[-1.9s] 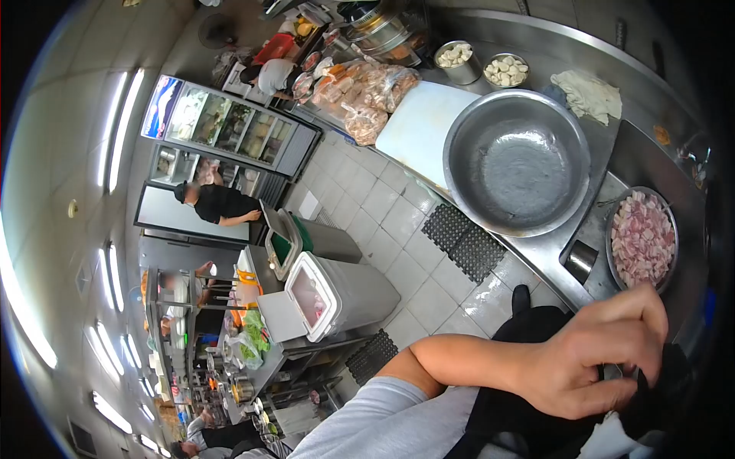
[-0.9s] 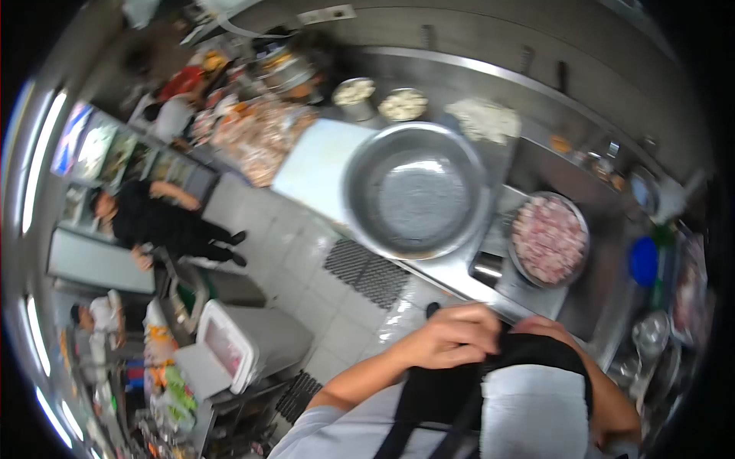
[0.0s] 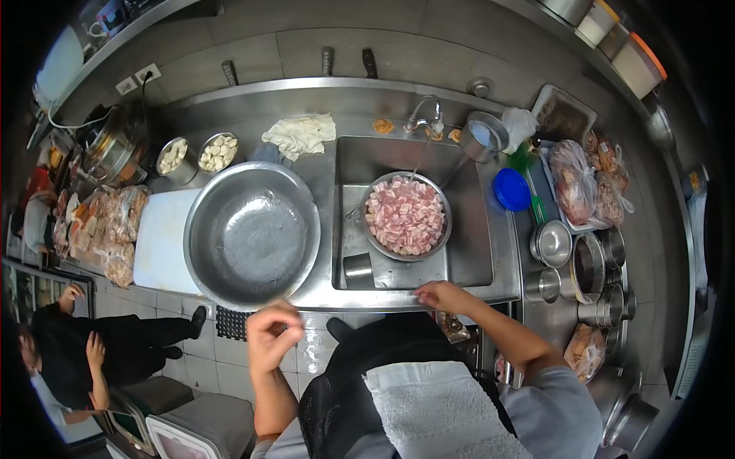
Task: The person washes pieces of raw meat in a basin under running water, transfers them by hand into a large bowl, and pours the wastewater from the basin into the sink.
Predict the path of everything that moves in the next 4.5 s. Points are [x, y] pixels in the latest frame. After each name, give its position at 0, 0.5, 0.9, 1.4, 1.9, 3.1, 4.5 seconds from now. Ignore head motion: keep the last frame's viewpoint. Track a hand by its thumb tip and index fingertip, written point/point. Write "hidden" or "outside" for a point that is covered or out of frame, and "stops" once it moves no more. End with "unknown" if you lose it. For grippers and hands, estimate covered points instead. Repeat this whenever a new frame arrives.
left hand: [300, 326]/[299, 322] [395, 248]/[390, 242] [388, 207]/[381, 203] [403, 197]/[400, 195] [400, 194]/[391, 198] [401, 199]/[396, 197] [411, 209]/[402, 195]
right hand: [421, 298]/[417, 292] [412, 212]/[404, 208] [419, 174]/[416, 172] [406, 196]/[404, 186] [404, 204]/[404, 195] [405, 199]/[413, 198] [407, 202]/[410, 193]

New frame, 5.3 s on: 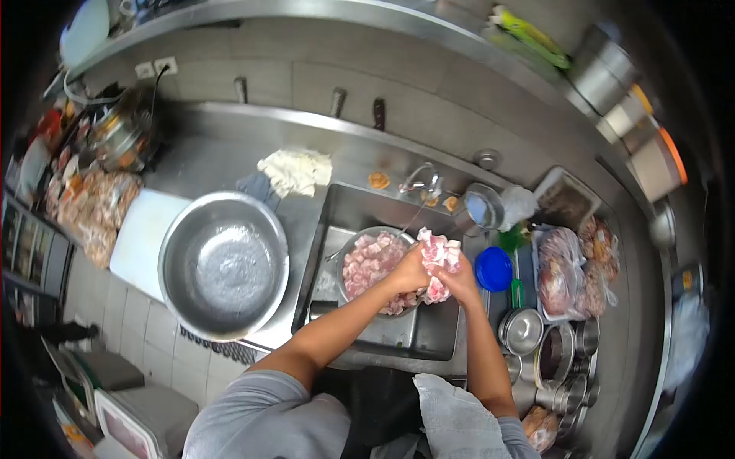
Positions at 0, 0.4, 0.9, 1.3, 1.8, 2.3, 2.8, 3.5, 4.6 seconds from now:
handful of raw meat pieces: [439, 259] [432, 254] [424, 246] [386, 228] [241, 256] [227, 267] stops
left hand: [439, 273]/[440, 241] [449, 286]/[458, 261] [448, 273]/[445, 248] [386, 260]/[378, 223] [206, 271]/[197, 252] [283, 290]/[284, 270] [227, 267]/[215, 243] [383, 257]/[368, 242] [377, 264]/[372, 236]
right hand: [433, 265]/[440, 246] [437, 272]/[446, 250] [433, 266]/[440, 246] [372, 253]/[378, 227] [227, 246]/[229, 220] [376, 279]/[373, 271] [408, 288]/[404, 281] [393, 245]/[396, 236] [400, 249]/[401, 241]

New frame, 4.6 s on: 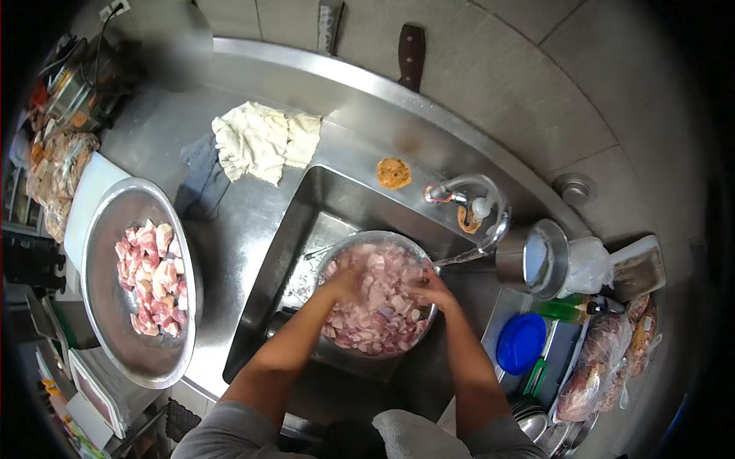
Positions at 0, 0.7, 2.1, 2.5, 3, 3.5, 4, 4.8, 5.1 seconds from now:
handful of raw meat pieces: hidden hidden hidden hidden hidden hidden [381, 290] [485, 406] outside
left hand: [364, 298]/[368, 252] [396, 335]/[401, 290] [153, 393]/[135, 372] [343, 320]/[337, 289] [367, 294]/[361, 266] [355, 287]/[357, 252] [377, 303]/[378, 270] [464, 417]/[510, 385] outside
right hand: [404, 284]/[410, 265] [397, 323]/[417, 282] [348, 353]/[352, 328] [408, 331]/[413, 317] [368, 284]/[378, 272] [391, 270]/[397, 241] [371, 297]/[383, 271] [462, 415]/[499, 372] outside

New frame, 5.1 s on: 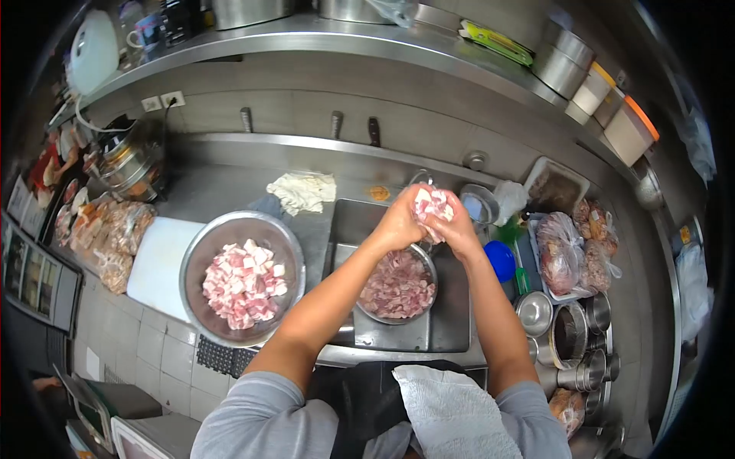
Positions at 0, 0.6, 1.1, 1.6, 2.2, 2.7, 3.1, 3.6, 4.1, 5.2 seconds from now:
handful of raw meat pieces: [433, 208] [232, 257] hidden hidden hidden hidden hidden hidden hidden hidden
handful of raw meat pieces: hidden hidden hidden hidden hidden [389, 264] [405, 265] [425, 232] [432, 227] hidden
left hand: [432, 226]/[430, 190] [218, 273]/[208, 236] [336, 270]/[335, 255] [382, 278]/[367, 271] [391, 267]/[389, 251] [387, 274]/[380, 254] [402, 275]/[395, 250] [427, 247]/[418, 215] [430, 245]/[426, 208] [216, 266]/[208, 245]
right hand: [424, 213]/[428, 194] [252, 238]/[249, 207] [413, 291]/[413, 288] [398, 278]/[403, 267] [390, 267]/[390, 261] [391, 276]/[393, 260] [403, 277]/[402, 258] [423, 244]/[425, 220] [427, 239]/[431, 212] [285, 237]/[283, 219]

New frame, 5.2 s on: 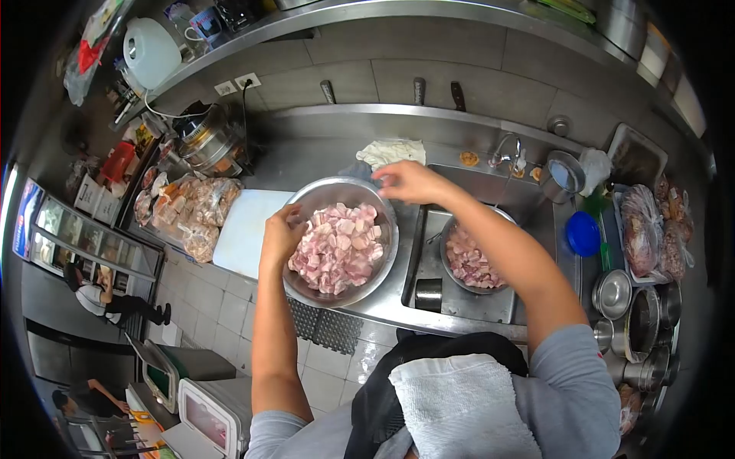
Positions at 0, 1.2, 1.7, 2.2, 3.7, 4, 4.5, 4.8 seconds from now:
handful of raw meat pieces: hidden hidden hidden [480, 236] [514, 188] [403, 179] hidden hidden
left hand: [308, 227]/[300, 207] [470, 229]/[462, 220] [465, 242]/[470, 221] [481, 239]/[474, 221] [522, 200]/[513, 158] [417, 192]/[397, 151] [315, 253]/[306, 232] [418, 230]/[419, 211]
right hand: [380, 195]/[377, 178] [483, 232]/[484, 227] [498, 231]/[493, 223] [483, 245]/[485, 234] [514, 194]/[511, 166] [409, 193]/[400, 151] [471, 242]/[466, 223] [507, 271]/[504, 259]

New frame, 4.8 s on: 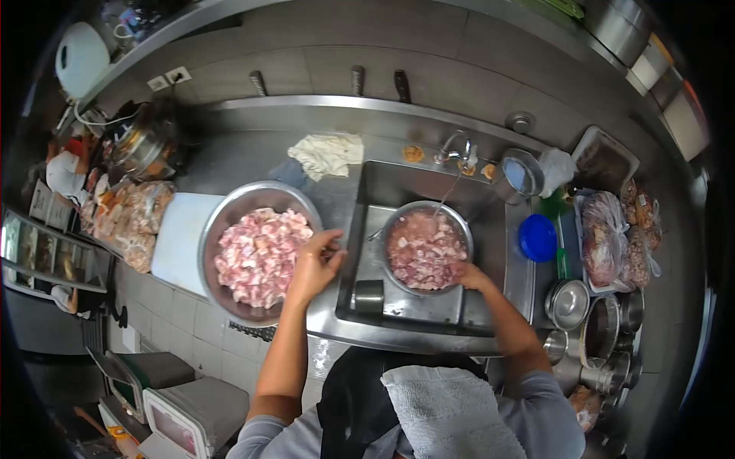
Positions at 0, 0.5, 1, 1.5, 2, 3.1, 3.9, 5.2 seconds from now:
handful of raw meat pieces: hidden hidden [426, 234] [422, 238] [443, 225] [437, 195] hidden hidden
left hand: [341, 251]/[341, 231] [406, 248]/[397, 235] [427, 243]/[421, 231] [425, 253]/[418, 237] [444, 241]/[439, 213] [435, 232]/[435, 180] [272, 249]/[266, 229] [424, 243]/[417, 232]
right hand: [451, 279]/[448, 265] [446, 238]/[451, 225] [430, 237]/[423, 225] [421, 247]/[421, 228] [441, 240]/[440, 225] [432, 217]/[430, 179] [419, 237]/[419, 224] [430, 238]/[428, 229]

